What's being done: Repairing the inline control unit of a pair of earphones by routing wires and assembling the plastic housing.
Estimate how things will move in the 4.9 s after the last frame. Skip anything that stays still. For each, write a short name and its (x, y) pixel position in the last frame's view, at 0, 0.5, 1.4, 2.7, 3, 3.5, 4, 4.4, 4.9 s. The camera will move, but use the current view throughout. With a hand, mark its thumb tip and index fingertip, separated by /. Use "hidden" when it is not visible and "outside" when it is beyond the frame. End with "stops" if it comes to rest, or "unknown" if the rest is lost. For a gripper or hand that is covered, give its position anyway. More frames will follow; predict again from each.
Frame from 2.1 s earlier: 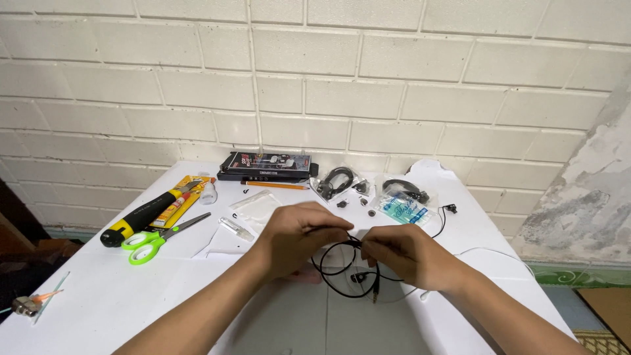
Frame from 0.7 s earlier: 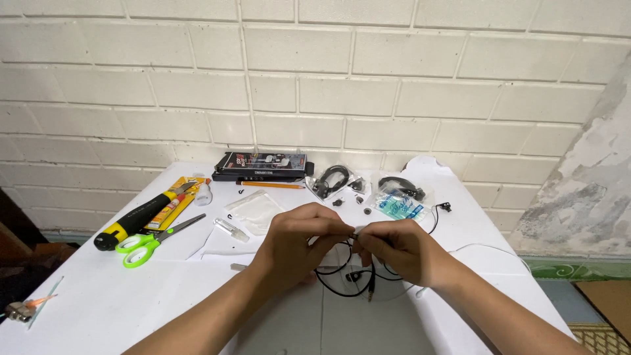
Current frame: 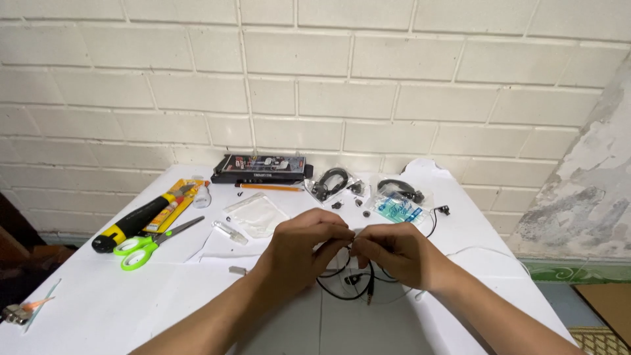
left hand: (346, 241)/(350, 235) (349, 240)/(351, 236) (346, 245)/(347, 237) (339, 240)/(346, 233) (334, 239)/(342, 234) (333, 245)/(340, 239) (335, 242)/(334, 242) (337, 239)/(335, 241) (334, 238)/(338, 238)
right hand: (357, 244)/(354, 259) (358, 241)/(355, 260) (355, 238)/(353, 260) (360, 240)/(359, 259) (362, 241)/(358, 258) (356, 243)/(349, 250) (349, 240)/(349, 248) (351, 238)/(351, 248) (354, 242)/(344, 241)

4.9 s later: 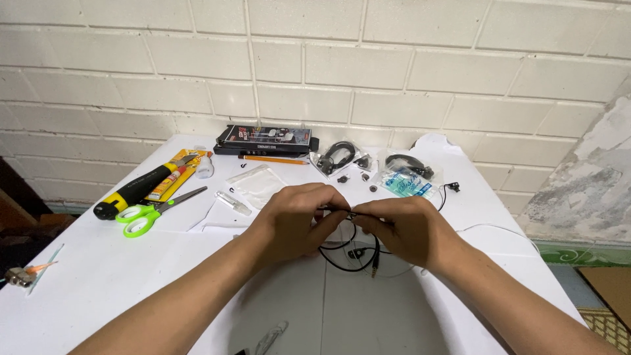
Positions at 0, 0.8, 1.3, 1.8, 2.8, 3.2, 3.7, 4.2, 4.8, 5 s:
right hand: (361, 217)/(350, 215) (369, 212)/(365, 215) (370, 215)/(359, 209) (368, 220)/(362, 213) (365, 223)/(359, 215) (370, 219)/(356, 219) (370, 219)/(359, 228) (370, 219)/(378, 237) (364, 222)/(365, 236) (366, 221)/(367, 234)

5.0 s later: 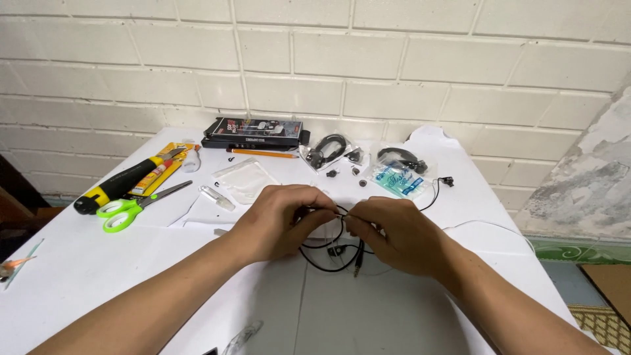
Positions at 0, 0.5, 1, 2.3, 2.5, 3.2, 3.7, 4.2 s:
left hand: (328, 214)/(336, 213) (329, 217)/(336, 215) (324, 213)/(329, 217) (320, 213)/(328, 211) (320, 211)/(328, 210) (326, 210)/(328, 202) (327, 216)/(329, 209) (329, 218)/(330, 209)
right hand: (351, 216)/(352, 229) (351, 212)/(353, 229) (348, 222)/(340, 196) (349, 205)/(345, 197) (350, 206)/(343, 201) (348, 206)/(350, 202) (348, 211)/(347, 206) (345, 212)/(345, 208)

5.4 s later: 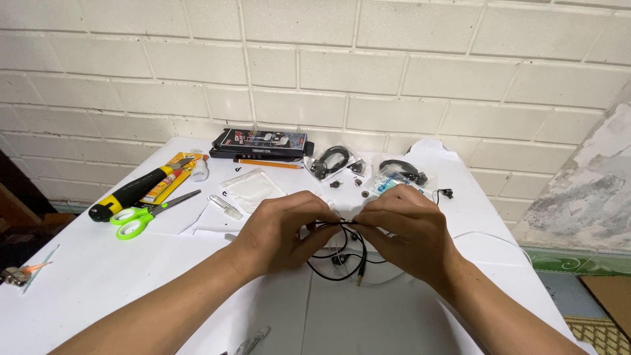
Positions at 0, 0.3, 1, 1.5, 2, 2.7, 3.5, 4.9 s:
black wired earphones: (343, 248) (344, 244) (359, 244) (360, 245) (357, 245) (345, 248) stops
clear plastic packet with blue-green print: (392, 184) (392, 184) (401, 191) (404, 174) (410, 176) (423, 191) stops
right hand: (359, 217)/(356, 223) (352, 226)/(352, 208) (403, 203)/(412, 175) (423, 191)/(422, 171) (426, 191)/(427, 176) (357, 222)/(356, 229) (361, 222)/(349, 213) (349, 235)/(349, 211)

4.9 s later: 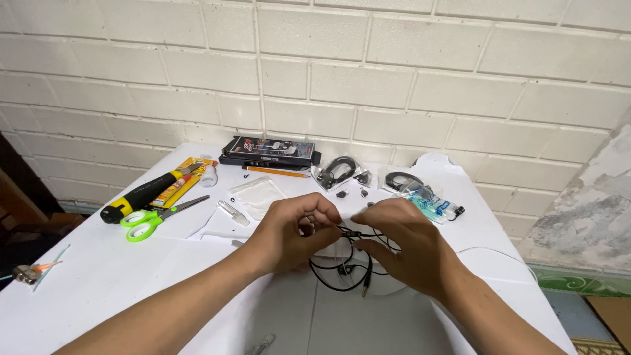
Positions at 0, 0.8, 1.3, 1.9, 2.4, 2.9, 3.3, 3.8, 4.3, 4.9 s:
left hand: (337, 231)/(337, 226) (341, 235)/(341, 221) (337, 224)/(344, 219) (340, 230)/(345, 226) (339, 229)/(344, 225) (341, 233)/(348, 229) (340, 233)/(347, 229) (346, 239)/(350, 228) (346, 238)/(348, 231) (349, 241)/(344, 233)
right hand: (355, 244)/(356, 221) (367, 225)/(364, 224) (374, 219)/(364, 221) (369, 224)/(365, 213) (369, 229)/(363, 221) (361, 234)/(357, 222) (362, 232)/(359, 223) (352, 238)/(360, 228) (355, 236)/(360, 226) (368, 244)/(379, 199)

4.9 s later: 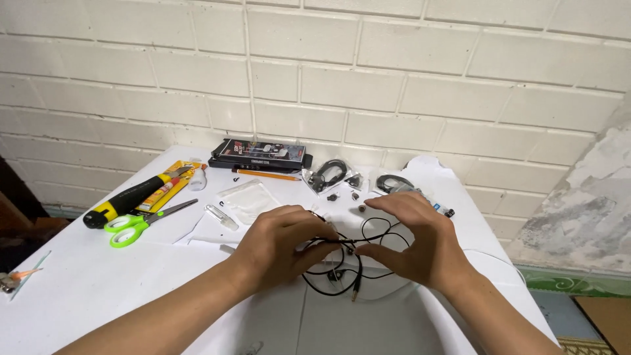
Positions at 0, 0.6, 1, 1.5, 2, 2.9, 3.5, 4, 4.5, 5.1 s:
left hand: (338, 246)/(333, 237) (339, 248)/(334, 241) (333, 241)/(337, 238) (334, 239)/(339, 238) (327, 232)/(334, 237) (326, 242)/(327, 252) (329, 237)/(324, 252) (339, 240)/(337, 254) (338, 237)/(340, 252) (336, 235)/(338, 250)
right hand: (358, 249)/(368, 203) (434, 192)/(426, 179) (362, 238)/(346, 230) (356, 236)/(352, 247) (359, 236)/(348, 238) (353, 241)/(341, 245) (353, 237)/(348, 252) (352, 236)/(356, 258) (351, 239)/(344, 249) (351, 242)/(348, 258)

